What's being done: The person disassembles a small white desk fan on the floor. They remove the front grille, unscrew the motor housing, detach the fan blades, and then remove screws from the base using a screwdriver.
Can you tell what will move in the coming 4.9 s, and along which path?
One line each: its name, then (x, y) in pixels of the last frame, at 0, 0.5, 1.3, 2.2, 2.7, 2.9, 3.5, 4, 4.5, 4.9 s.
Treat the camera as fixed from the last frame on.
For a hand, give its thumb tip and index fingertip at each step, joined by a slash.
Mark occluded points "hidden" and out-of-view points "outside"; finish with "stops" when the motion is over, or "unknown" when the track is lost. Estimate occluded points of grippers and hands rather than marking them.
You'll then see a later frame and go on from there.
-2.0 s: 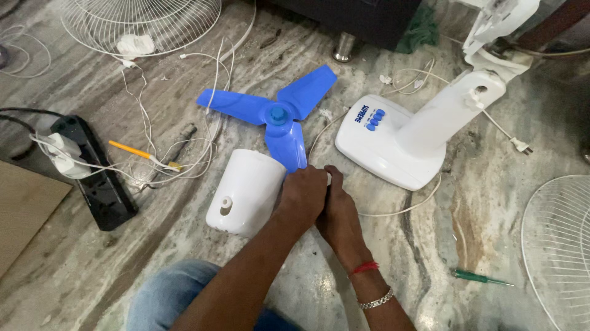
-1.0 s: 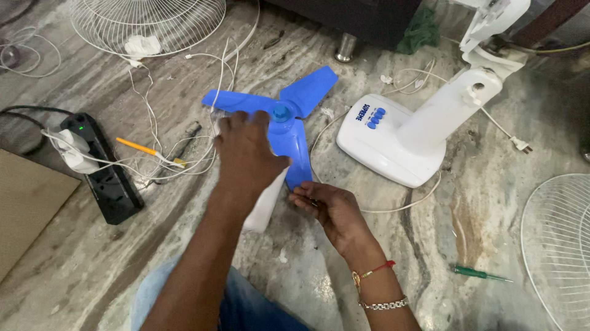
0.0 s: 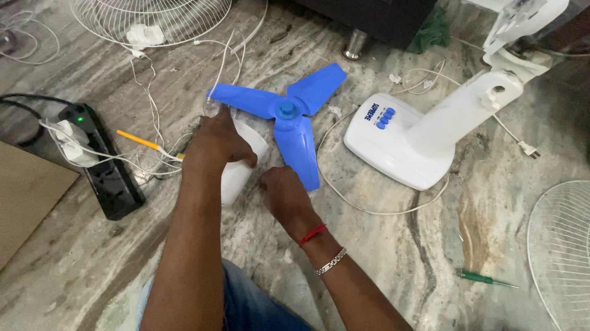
green screwdriver: (485, 279) (485, 279) (485, 279) (485, 279) (496, 275) (500, 273) (513, 269) (525, 211) (542, 171) (522, 134)
white desk fan body with motor: (455, 115) (455, 115) (455, 115) (455, 115) (455, 115) (455, 115) (455, 115) (455, 115) (455, 115) (461, 101)
round white slotted motor plate: (521, 23) (521, 23) (521, 23) (521, 23) (521, 23) (521, 23) (521, 23) (521, 23) (521, 23) outside
left hand: (251, 164)/(222, 109) (251, 130)/(209, 93) (231, 111)/(192, 84) (306, 127)/(287, 139) (405, 142)/(390, 148) (425, 153)/(412, 155) (412, 190)/(435, 148) (399, 197)/(420, 154) stops
right hand: (267, 187)/(268, 191) (267, 196)/(264, 192) (282, 183)/(272, 171) (332, 183)/(335, 168) (519, 228)/(518, 223) (538, 244)/(544, 237) (512, 281)/(502, 260) (508, 215)/(504, 192) (504, 154)/(541, 131) (487, 120)/(497, 104)

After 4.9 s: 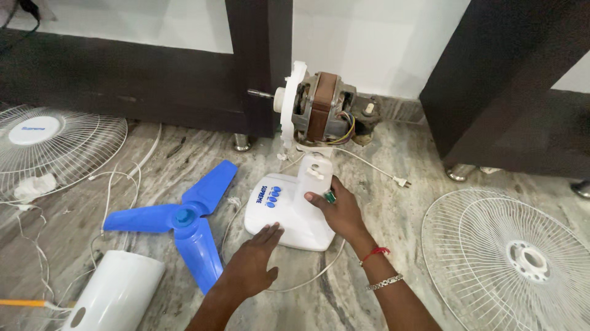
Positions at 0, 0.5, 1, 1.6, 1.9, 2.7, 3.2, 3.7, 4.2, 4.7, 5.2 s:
green screwdriver: (330, 198) (332, 207) (336, 239) (350, 279) (348, 280) (343, 273) (349, 271) (355, 269) (362, 267) (350, 236) (390, 248)
white desk fan body with motor: (315, 171) (319, 177) (323, 198) (330, 237) (329, 239) (334, 241) (346, 237) (351, 234) (348, 238) (340, 230) (333, 224)
round white slotted motor plate: (290, 103) (296, 106) (300, 121) (310, 158) (307, 160) (315, 162) (338, 178) (363, 183) (360, 182) (364, 177) (367, 174)
left hand: (275, 271)/(279, 227) (288, 264)/(287, 215) (306, 281)/(296, 225) (320, 279)/(298, 226) (320, 268)/(294, 213) (289, 264)/(276, 177) (267, 249)/(259, 174) (284, 271)/(281, 178) (307, 274)/(305, 197) (307, 277)/(295, 189) (326, 248)/(303, 197)
right hand: (304, 194)/(315, 178) (307, 204)/(324, 192) (310, 229)/(332, 216) (322, 276)/(338, 252) (320, 278)/(331, 255) (310, 261)/(333, 240) (335, 269)/(340, 219) (363, 260)/(340, 218) (330, 255)/(366, 228) (323, 235)/(339, 212) (323, 234)/(327, 194)

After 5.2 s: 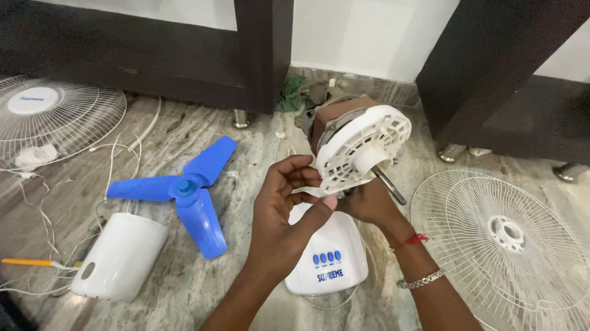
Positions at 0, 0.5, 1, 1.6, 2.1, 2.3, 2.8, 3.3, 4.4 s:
green screwdriver: (390, 206) (446, 215) (416, 267) (409, 224) (399, 223) (400, 221) (409, 216) (403, 222) (402, 220)
left hand: (333, 204)/(311, 160) (334, 206)/(324, 177) (339, 219)/(327, 181) (335, 213)/(325, 177) (338, 217)/(328, 179) (338, 217)/(327, 179) (332, 212)/(323, 175) (335, 217)/(323, 180) (332, 212)/(318, 181)
right hand: (324, 202)/(329, 165) (448, 199)/(425, 196) (488, 232)/(438, 244) (426, 241)/(418, 220) (403, 236)/(405, 217) (402, 230)/(408, 215) (410, 219)/(437, 210) (403, 240)/(455, 229) (410, 237)/(450, 224)

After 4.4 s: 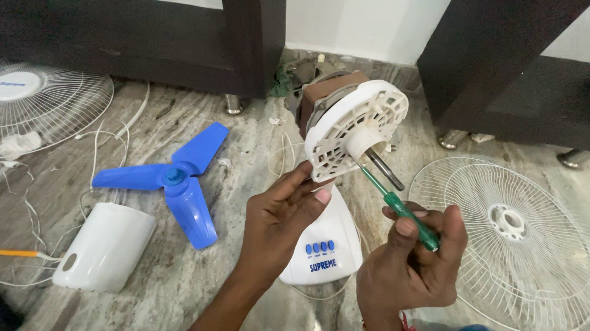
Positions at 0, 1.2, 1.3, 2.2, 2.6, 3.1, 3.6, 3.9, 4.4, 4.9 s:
green screwdriver: (396, 205) (403, 204) (405, 202) (407, 202) (410, 201) (408, 203) (404, 207) (400, 206) (405, 205) (406, 207)
left hand: (322, 196)/(309, 164) (325, 195)/(315, 164) (325, 196)/(315, 165) (327, 196)/(318, 165) stops
right hand: (405, 222)/(448, 209) (419, 225)/(454, 208) (422, 222)/(454, 206) (421, 220)/(449, 209) (424, 219)/(459, 208) (421, 223)/(460, 212) (421, 218)/(450, 211) (414, 218)/(431, 211) (419, 219)/(450, 208) (421, 220)/(453, 210)

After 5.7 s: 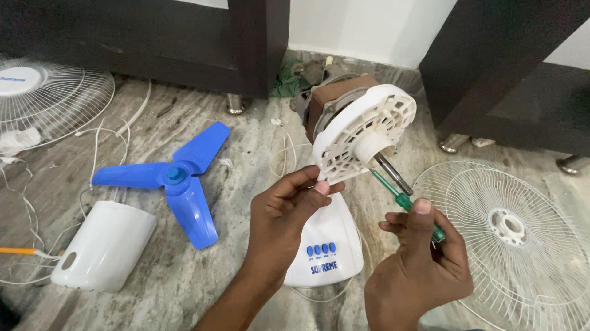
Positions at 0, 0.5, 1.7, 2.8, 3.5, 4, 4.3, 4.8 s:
green screwdriver: (405, 202) (411, 204) (414, 203) (411, 209) (413, 207) (411, 209) (415, 209) (416, 204)
right hand: (424, 203)/(417, 205) (417, 210)/(455, 209) (430, 222)/(465, 212) (426, 230)/(452, 218) (439, 232)/(463, 218) (442, 234)/(458, 224) (432, 227)/(459, 221) (437, 217)/(477, 208)

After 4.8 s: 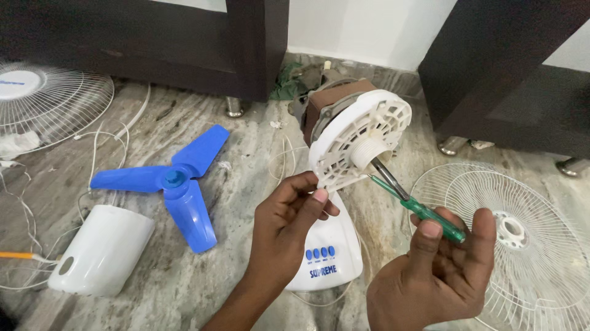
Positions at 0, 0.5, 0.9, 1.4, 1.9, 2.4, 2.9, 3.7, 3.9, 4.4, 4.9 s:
green screwdriver: (415, 207) (403, 219) (409, 214) (400, 222) (419, 215) (411, 201) (404, 245) (410, 234) (420, 247) (484, 317) outside
round white slotted motor plate: (360, 141) (360, 139) (361, 141) (368, 146) (368, 146) (368, 146) (364, 149) (377, 163) (388, 171) (442, 224) (318, 248)
left hand: (320, 195)/(324, 181) (321, 195)/(323, 180) (326, 202)/(321, 178) (296, 213)/(284, 181) (320, 252)/(268, 236) (315, 239)/(273, 212) (340, 207)/(322, 179) (338, 205)/(339, 194) (343, 212)/(342, 200) (372, 257)/(367, 242) (285, 286)/(285, 258)
right hand: (436, 219)/(476, 211) (412, 235)/(434, 235) (419, 242)/(463, 226) (407, 243)/(450, 224) (438, 233)/(475, 222) (440, 209)/(440, 199) (412, 203)/(413, 182) (369, 202)/(381, 197) (377, 209)/(390, 202) (416, 254)/(429, 258) (327, 285)/(343, 273)

